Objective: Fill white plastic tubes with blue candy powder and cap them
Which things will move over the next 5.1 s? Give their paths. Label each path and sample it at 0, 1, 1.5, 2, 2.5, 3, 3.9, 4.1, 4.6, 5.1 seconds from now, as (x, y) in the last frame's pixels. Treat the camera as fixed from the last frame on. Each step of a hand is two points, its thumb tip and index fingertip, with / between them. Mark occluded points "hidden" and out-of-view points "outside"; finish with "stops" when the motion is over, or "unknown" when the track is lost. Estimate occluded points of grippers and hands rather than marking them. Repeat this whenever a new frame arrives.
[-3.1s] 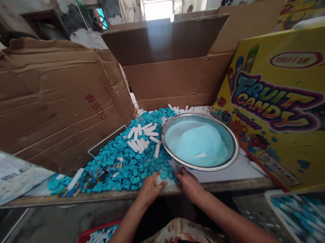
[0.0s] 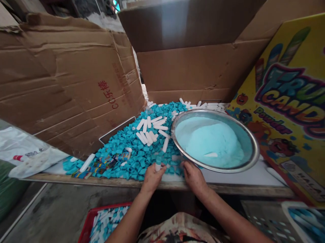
white plastic tube: (158, 167) (168, 173) (177, 181) (170, 181) (161, 176) (160, 178) (152, 178) (154, 177) (151, 175) (151, 174)
blue plastic cap: hidden (181, 175) (183, 180) (176, 178) (165, 172) (164, 173) (156, 172) (157, 171) (154, 169) (153, 167)
blue plastic cap: hidden hidden (190, 180) (192, 180) (179, 170) hidden hidden hidden hidden hidden
left hand: (167, 166)/(166, 166) (179, 175)/(176, 174) (174, 184)/(177, 182) (175, 185)/(176, 185) (169, 180)/(168, 178) (168, 181)/(168, 180) (161, 179)/(161, 178) (162, 178)/(162, 177) (159, 176)/(159, 175) (159, 174)/(158, 173)
right hand: (185, 167)/(180, 166) (184, 175)/(184, 180) (190, 180)/(192, 183) (192, 179)/(193, 183) (188, 172)/(181, 169) (178, 170)/(176, 168) (172, 163)/(169, 162) (174, 161)/(171, 164) (168, 167)/(167, 168) (169, 160)/(165, 155)

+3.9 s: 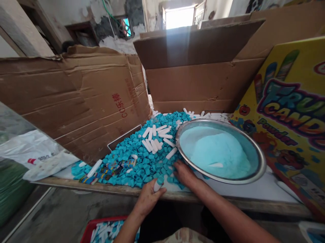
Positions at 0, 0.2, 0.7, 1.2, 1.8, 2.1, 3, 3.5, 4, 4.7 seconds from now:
white plastic tube: (157, 186) (158, 185) (156, 183) (155, 182) (156, 177) (162, 179) (177, 190) (165, 208) hidden hidden
blue plastic cap: (160, 180) (162, 179) (159, 177) (158, 175) (158, 170) (164, 173) (183, 188) (172, 205) hidden hidden
left hand: (165, 187)/(165, 187) (166, 186)/(166, 186) (164, 184)/(163, 184) (163, 182)/(162, 181) (166, 177)/(164, 175) (173, 180)/(172, 178) (175, 196)/(178, 193) (160, 219)/(160, 213) (125, 207)/(127, 196) (169, 155)/(170, 153)
right hand: (176, 172)/(173, 171) (178, 170)/(175, 172) (172, 176)/(171, 177) (173, 168)/(169, 164) (172, 174)/(168, 168) (173, 185)/(170, 176) (185, 188)/(187, 191) (174, 207)/(175, 205) (205, 201)/(204, 202) (226, 172)/(221, 175)

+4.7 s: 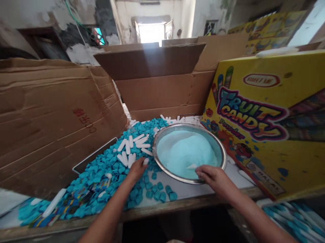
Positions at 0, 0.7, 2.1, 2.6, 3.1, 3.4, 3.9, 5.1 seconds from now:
white plastic tube: (145, 162) (156, 178) (155, 170) (157, 172) (152, 174) (153, 174) (164, 164) (184, 159)
small white scoop: (192, 166) (185, 164) hidden hidden hidden hidden (187, 162) (190, 150)
left hand: (147, 165)/(148, 163) (160, 177)/(161, 175) (159, 171)/(159, 169) (158, 172)/(158, 167) (159, 172)/(156, 167) (158, 173)/(157, 168) (168, 169)/(169, 165) (184, 165)/(187, 161)
right hand: (196, 174)/(194, 177) (192, 166)/(188, 168) (181, 167)/(183, 169) unknown

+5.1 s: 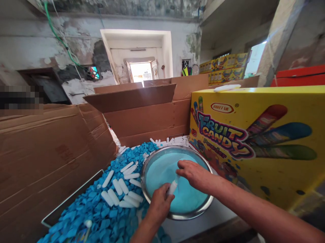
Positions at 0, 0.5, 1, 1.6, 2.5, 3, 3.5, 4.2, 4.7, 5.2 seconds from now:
white plastic tube: (172, 189) (172, 190) (172, 191) (161, 188) outside outside outside outside outside hidden
small white scoop: (177, 178) (177, 178) (176, 179) (180, 186) (185, 196) stops
left hand: (172, 196)/(176, 191) (173, 197)/(175, 191) (172, 200)/(175, 193) (164, 195)/(166, 190) outside outside outside outside outside unknown
right hand: (183, 174)/(181, 180) (178, 174)/(179, 179) (178, 176)/(178, 181) (185, 212)/(181, 212) outside outside outside outside outside outside

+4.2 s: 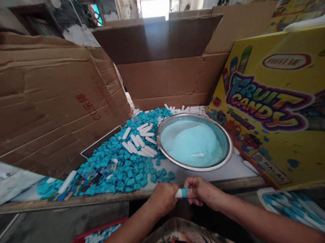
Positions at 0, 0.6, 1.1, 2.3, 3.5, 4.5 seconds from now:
white plastic tube: (178, 193) (171, 198) hidden hidden hidden hidden
blue plastic cap: (186, 193) (177, 197) hidden hidden hidden hidden
white plastic tube: (147, 153) (147, 153) (147, 153) (164, 179) (157, 191) (130, 192)
left hand: (175, 198)/(176, 194) (166, 203)/(169, 199) unknown
right hand: (186, 194)/(186, 191) (177, 204)/(177, 199) (176, 186)/(174, 187) (167, 183)/(167, 183) (176, 182)/(173, 181) (154, 172)/(149, 174)

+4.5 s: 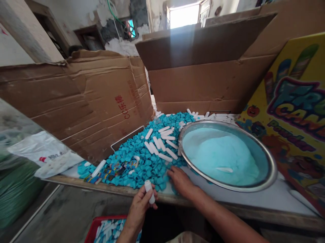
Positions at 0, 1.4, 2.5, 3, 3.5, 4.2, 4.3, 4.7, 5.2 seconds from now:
white plastic tube: (150, 192) (164, 187) hidden hidden (175, 177) (196, 166) (200, 164) (195, 167) (191, 166)
small white scoop: (224, 169) hidden hidden hidden (213, 162) (219, 160) (224, 157) (218, 159) (211, 161)
left hand: (153, 189)/(154, 186) (170, 186)/(169, 184) unknown
right hand: (173, 177)/(168, 178) (231, 167)/(224, 168) (210, 171)/(205, 171) (222, 168)/(217, 173) (222, 166)/(213, 163) (229, 164)/(220, 161) (233, 160)/(224, 158) (225, 170)/(218, 174) (219, 165)/(211, 162)

